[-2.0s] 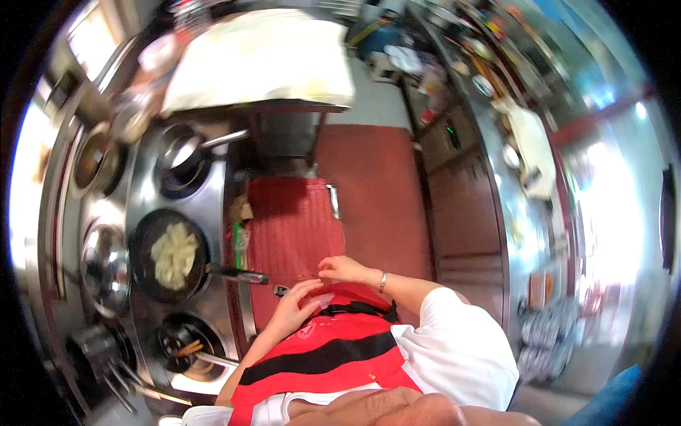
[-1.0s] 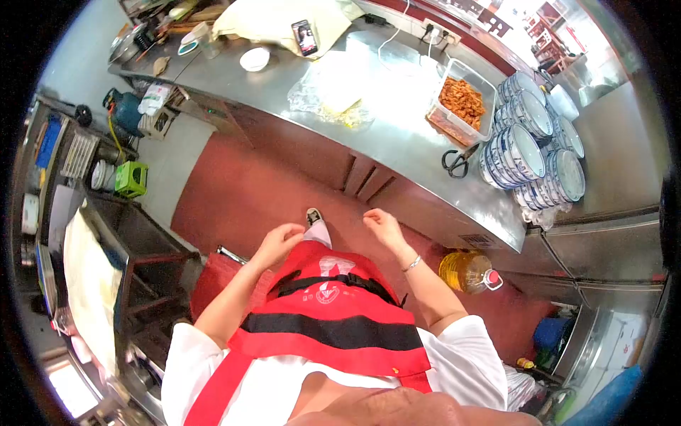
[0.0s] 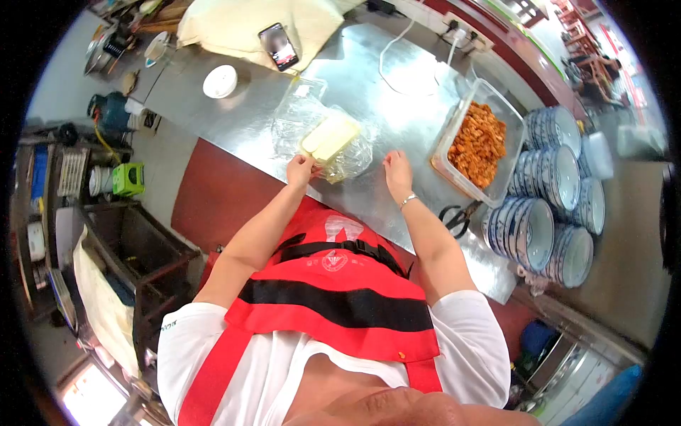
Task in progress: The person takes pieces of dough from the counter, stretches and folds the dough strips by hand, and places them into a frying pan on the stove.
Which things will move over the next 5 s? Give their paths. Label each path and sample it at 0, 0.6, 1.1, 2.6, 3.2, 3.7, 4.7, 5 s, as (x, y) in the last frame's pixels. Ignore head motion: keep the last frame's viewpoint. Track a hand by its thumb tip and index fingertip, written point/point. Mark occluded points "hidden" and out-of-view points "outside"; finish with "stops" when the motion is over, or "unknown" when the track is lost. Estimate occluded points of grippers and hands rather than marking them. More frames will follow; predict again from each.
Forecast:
pale dough strip: hidden (315, 134) (319, 134) (321, 137) (326, 138) (343, 162) (393, 251) (438, 284)
left hand: (312, 158)/(311, 160) (292, 143)/(289, 134) (295, 138)/(297, 136) (300, 130)/(304, 128) (269, 123)/(270, 124) (248, 129)/(250, 131) (302, 171)/(296, 169) (266, 156)/(270, 149)
right hand: (388, 160)/(390, 160) (393, 162)/(394, 161) (407, 159)/(407, 157) (351, 135)/(343, 138) (384, 140)/(382, 147) (448, 194)/(443, 198) (481, 280)/(477, 285) (538, 323)/(534, 319)

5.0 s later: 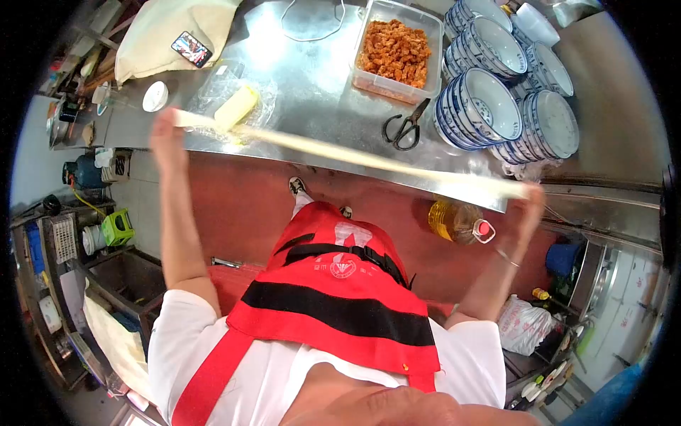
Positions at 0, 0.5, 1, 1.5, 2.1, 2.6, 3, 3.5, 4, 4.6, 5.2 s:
pale dough strip: (351, 155) (341, 189) (348, 167) (370, 145) (359, 180) (405, 175) (372, 152) (367, 130) (368, 117) (370, 119) (375, 111)
left hand: (172, 113)/(175, 108) (184, 128)/(188, 129) (210, 151)/(211, 151) (197, 146)/(200, 145) (239, 146)/(241, 147) (326, 136)/(322, 116) (445, 120)/(449, 128) (401, 91)/(417, 104) (390, 58)/(400, 71) (391, 52)/(401, 61) (382, 112)/(392, 122)
right hand: (535, 187)/(526, 185) (512, 184)/(503, 184) (480, 184)/(477, 186) (506, 182)/(501, 180) (500, 181)/(496, 179) (505, 143)/(497, 141) (479, 86)/(468, 85) (446, 63)/(430, 61) (397, 75)/(387, 74) (384, 91)/(374, 90) (423, 67)/(415, 63)

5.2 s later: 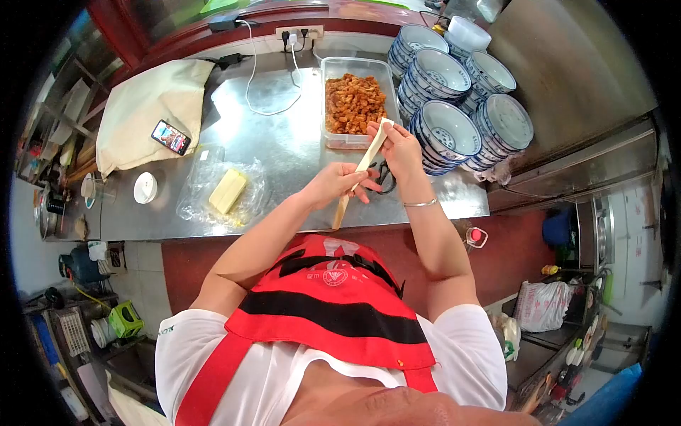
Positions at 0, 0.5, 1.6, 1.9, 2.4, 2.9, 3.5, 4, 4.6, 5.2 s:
pale dough strip: (360, 173) (340, 180) (309, 175) (306, 166) (299, 173) (296, 161) (304, 171) (298, 184) (303, 175) (303, 167)
left hand: (367, 173)/(376, 179) (344, 133)/(364, 135) (298, 150)/(318, 154) (306, 175)/(318, 173) (290, 140)/(304, 134) (282, 125)/(292, 121) (292, 156)/(317, 167) (293, 166)/(310, 164) (280, 137)/(292, 132) (300, 176)/(316, 182)
right hand: (388, 123)/(380, 121) (366, 139)/(350, 139) (314, 130)/(310, 126) (307, 125)/(306, 120) (308, 134)/(294, 142) (300, 172)/(294, 177) (304, 141)/(300, 136) (302, 147)/(298, 146) (317, 195)/(310, 197) (309, 157)/(303, 157)

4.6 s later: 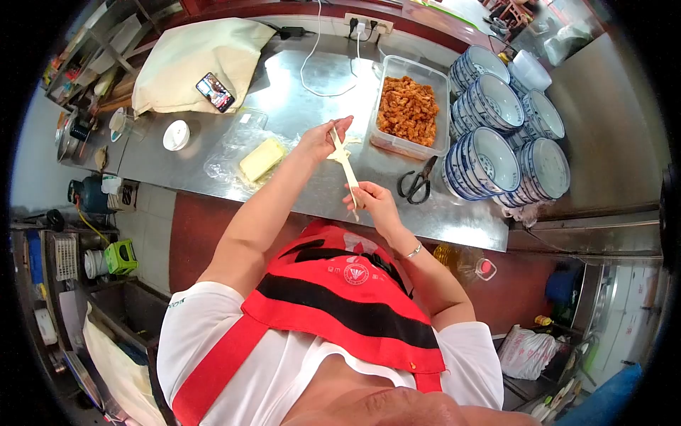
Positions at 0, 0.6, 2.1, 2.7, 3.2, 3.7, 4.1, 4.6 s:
pale dough strip: (346, 165) (348, 158) (344, 168) (357, 173) (350, 186) (354, 188) (351, 185) (340, 168)
left hand: (330, 121)/(344, 120) (343, 166)/(356, 175) (336, 150)/(342, 154) (351, 166)/(356, 166) (355, 182)/(367, 192) (365, 196)/(373, 205) (365, 203)/(365, 206) (364, 199)/(360, 197)
right hand: (356, 189)/(348, 189) (358, 150)/(351, 147) (349, 177)/(347, 164) (378, 198)/(376, 191) (399, 209)/(402, 202) (374, 204)/(378, 200) (370, 204)/(369, 199) (367, 198)/(366, 195)

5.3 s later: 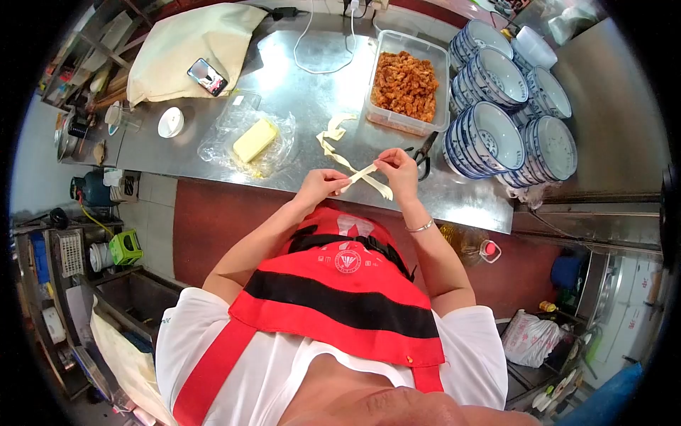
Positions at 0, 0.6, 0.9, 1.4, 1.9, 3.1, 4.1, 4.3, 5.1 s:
pale dough strip: (349, 168) (345, 164) (352, 167) (349, 163) (369, 216) outside outside outside outside
left hand: (347, 181)/(348, 183) (341, 188)/(343, 187) (341, 166)/(343, 157) (350, 165)/(351, 156) (381, 207)/(380, 217) outside outside outside outside
right hand: (377, 162)/(381, 157) (392, 177)/(389, 172) (394, 193)/(388, 189) (353, 196)/(351, 192) (343, 255)/(347, 246) outside outside outside outside

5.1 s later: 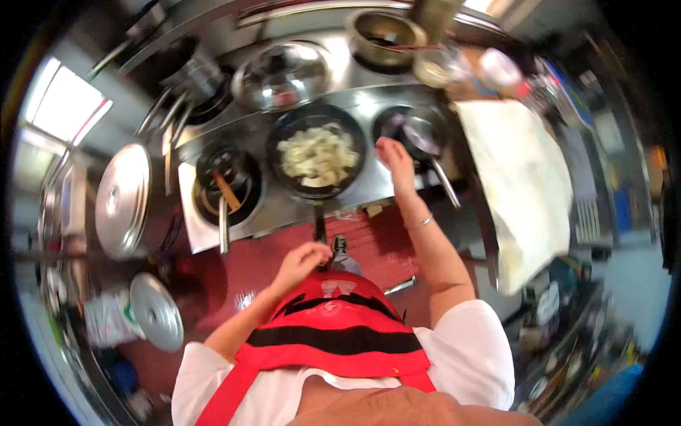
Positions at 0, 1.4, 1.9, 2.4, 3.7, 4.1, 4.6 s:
left hand: (321, 255)/(328, 252) outside outside outside outside outside outside
right hand: (386, 145)/(379, 143) outside outside outside outside outside outside

